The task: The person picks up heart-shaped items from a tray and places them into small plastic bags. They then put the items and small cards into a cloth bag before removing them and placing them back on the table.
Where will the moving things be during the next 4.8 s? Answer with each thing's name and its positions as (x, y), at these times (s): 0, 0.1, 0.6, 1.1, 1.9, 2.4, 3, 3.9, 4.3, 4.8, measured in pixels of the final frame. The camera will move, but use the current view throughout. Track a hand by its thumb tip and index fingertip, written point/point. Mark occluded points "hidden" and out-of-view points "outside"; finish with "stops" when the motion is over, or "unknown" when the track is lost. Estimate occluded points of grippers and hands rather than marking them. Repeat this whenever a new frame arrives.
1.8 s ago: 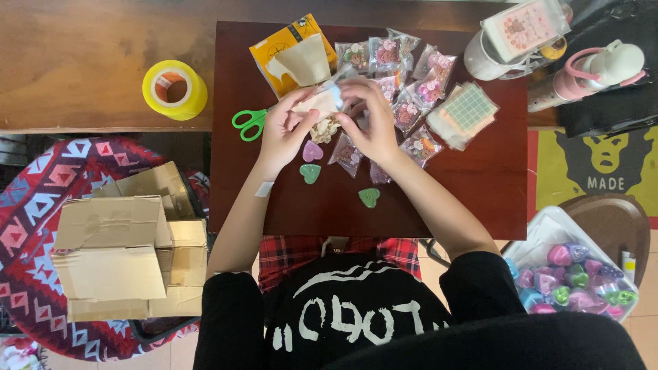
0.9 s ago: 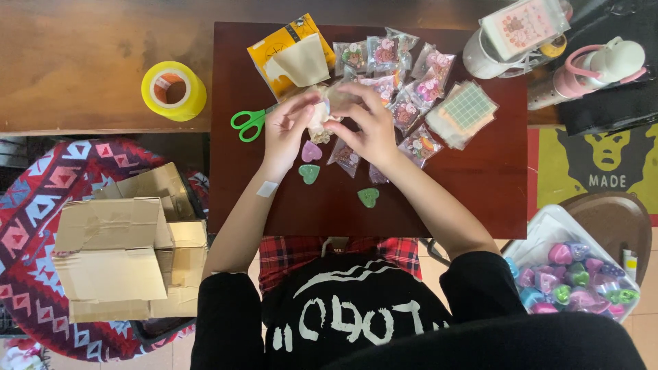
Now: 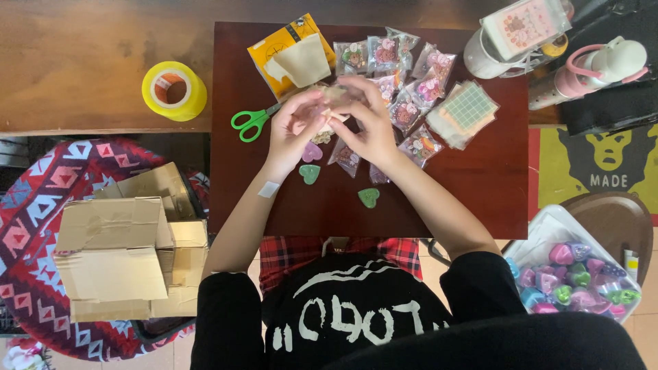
peach-patterned small plastic bag: (322, 111) (323, 111) (327, 110) (328, 113) (329, 117) (329, 117) (337, 122) (405, 90) stops
left hand: (323, 120)/(320, 95) (321, 118)/(319, 97) (316, 109)/(310, 95) (310, 106)/(308, 105) (309, 110)/(312, 100) (318, 113)/(314, 107) (326, 125)/(325, 98) (325, 119)/(325, 110) (327, 121)/(327, 115) (323, 114)/(323, 110)
right hand: (330, 119)/(334, 106) (330, 119)/(333, 108) (343, 105)/(347, 104) (347, 100)/(350, 102) (351, 104)/(351, 100) (344, 110)/(349, 99) (351, 124)/(348, 112) (422, 93)/(432, 75) (464, 119)/(479, 105) (486, 99)/(489, 89)

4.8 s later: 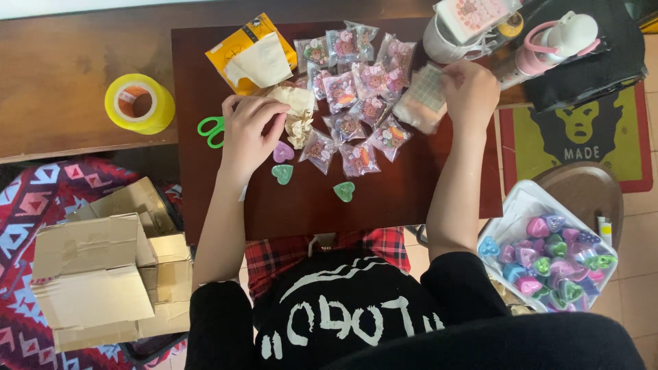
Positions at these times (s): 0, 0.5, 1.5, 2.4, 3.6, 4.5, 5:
green grid-patterned small plastic bag: (427, 90) (407, 108) (407, 99) (237, 132) (235, 134) (226, 130) (229, 133)
green heart-shaped item: (344, 191) (344, 191) (344, 191) (344, 191) (286, 119) (269, 119) (272, 118)
beige tissue sheet: (292, 100) (292, 100) (292, 100) (292, 100) (292, 100) (248, 107) (250, 104)
left hand: (284, 113)/(283, 109) (393, 117)/(401, 80) (401, 120)/(405, 117) (235, 122)/(233, 128) (275, 133)/(252, 129) (260, 123)/(247, 121) (265, 129)/(255, 127)
right hand: (446, 83)/(448, 72) (404, 92)/(395, 95) (415, 69)/(410, 77) (348, 197)/(332, 161) (291, 136)/(283, 89) (281, 133)/(264, 103) (279, 133)/(272, 110)

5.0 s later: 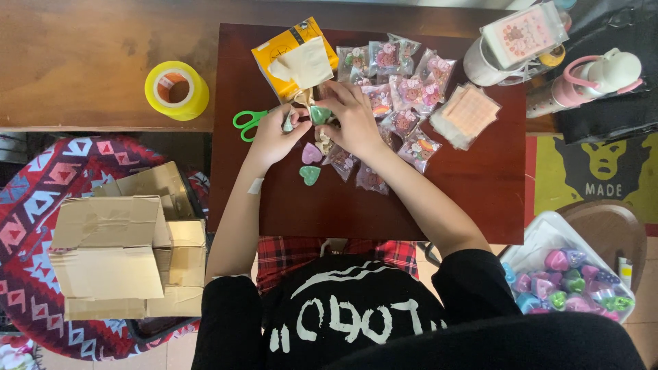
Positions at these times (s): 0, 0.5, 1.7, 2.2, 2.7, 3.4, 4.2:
green grid-patterned small plastic bag: (288, 122) (290, 122) (257, 85) (254, 101) (308, 81) (320, 101) (325, 108)
green heart-shaped item: (320, 114) (323, 104) (317, 115) (321, 106) (359, 94) (351, 110) (351, 118)
beige tissue sheet: (304, 99) (307, 95) (307, 93) (304, 99) (365, 78) stops
left hand: (309, 124)/(299, 121) (310, 123)/(307, 107) (273, 76)/(259, 60) (279, 96)/(257, 82) (317, 92)/(306, 71) (331, 110)/(315, 95) (336, 124)/(334, 105)
right hand: (322, 130)/(320, 107) (319, 120)/(324, 92) (312, 130)/(319, 103) (314, 122)/(322, 94) (351, 107)/(361, 87) (349, 125)/(365, 95) (357, 124)/(364, 105)

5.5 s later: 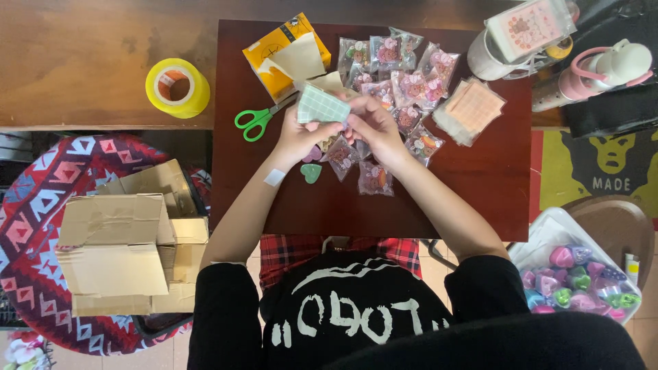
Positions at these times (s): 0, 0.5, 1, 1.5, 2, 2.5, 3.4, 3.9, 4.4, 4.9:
green grid-patterned small plastic bag: (323, 106) (337, 111) (333, 114) (332, 110) (344, 113) (344, 112) (340, 115) (346, 113) (345, 121) (344, 114)
left hand: (337, 127)/(336, 100) (340, 119)/(338, 104) (339, 117)/(331, 92) (331, 110)/(334, 91) (335, 118)/(337, 103) (331, 108)/(334, 98) (328, 106)/(328, 96) (331, 108)/(328, 85) (327, 110)/(325, 106) (330, 109)/(332, 98)
right hand: (351, 117)/(348, 110) (365, 103)/(365, 103) (356, 112)/(362, 104) (353, 116)/(354, 111) (363, 106)/(364, 102) (362, 105)/(365, 100) (357, 109)/(362, 94) (365, 105)/(365, 96) (366, 111)/(362, 110) (357, 112)/(359, 107)

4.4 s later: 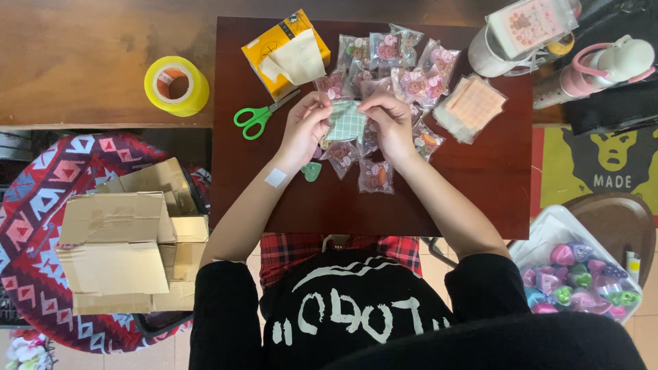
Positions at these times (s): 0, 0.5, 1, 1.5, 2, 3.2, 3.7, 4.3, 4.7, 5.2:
green grid-patterned small plastic bag: (345, 120) (345, 114) (362, 84) (342, 113) stops
crumpled paper wad: (324, 143) (324, 143) (324, 143) (327, 134) (329, 130) (298, 96) (300, 96) (298, 95) (302, 99) (303, 104)
beige tissue sheet: (296, 59) (296, 59) (296, 59) (296, 59) (296, 59) (283, 52) (283, 55) (273, 54) (285, 66) (292, 64)
left hand: (327, 110)/(325, 105) (331, 108)/(332, 97) (331, 104)/(327, 87) (324, 123)/(325, 118) (334, 132)/(333, 121) (305, 119)/(296, 95) (307, 111)/(300, 96) (299, 106)/(294, 93) (306, 110)/(299, 90) (313, 114)/(309, 98)
right hand: (366, 110)/(363, 109) (358, 111)/(359, 106) (376, 92)/(375, 83) (348, 124)/(348, 120) (371, 124)/(365, 107) (323, 58)/(305, 46) (304, 77)/(306, 30) (292, 80)/(297, 37) (304, 79)/(307, 45) (421, 79)/(430, 56)

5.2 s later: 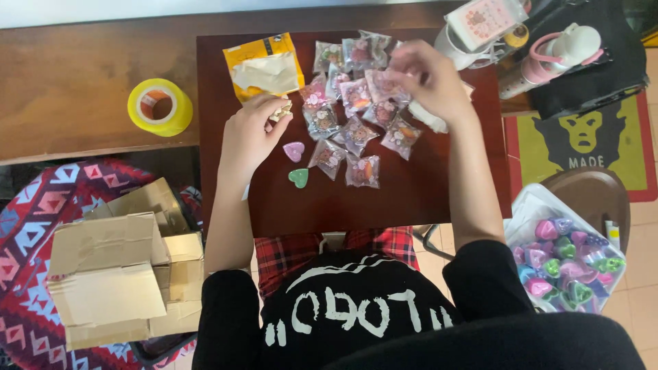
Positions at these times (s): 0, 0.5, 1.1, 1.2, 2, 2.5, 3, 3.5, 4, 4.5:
beige tissue sheet: (265, 74) (265, 74) (265, 74) (265, 74) (259, 79) (252, 60) (243, 59) (295, 51) (396, 83) (367, 90)
left hand: (290, 118)/(285, 104) (303, 151)/(294, 128) (305, 160)/(298, 133) (303, 162)/(298, 135) (263, 100)/(244, 60) (273, 94)/(221, 47) (275, 92)/(242, 55) (267, 90)/(241, 57) (295, 134)/(277, 121) (306, 155)/(304, 140)
right hand: (390, 78)/(396, 55) (439, 99)/(447, 81) (443, 85)/(446, 77) (440, 89)/(442, 76) (268, 108)/(262, 69) (268, 55)/(269, 49) (254, 53)/(255, 48) (332, 27)/(325, 24) (414, 60)/(424, 46) (386, 78)/(387, 71)

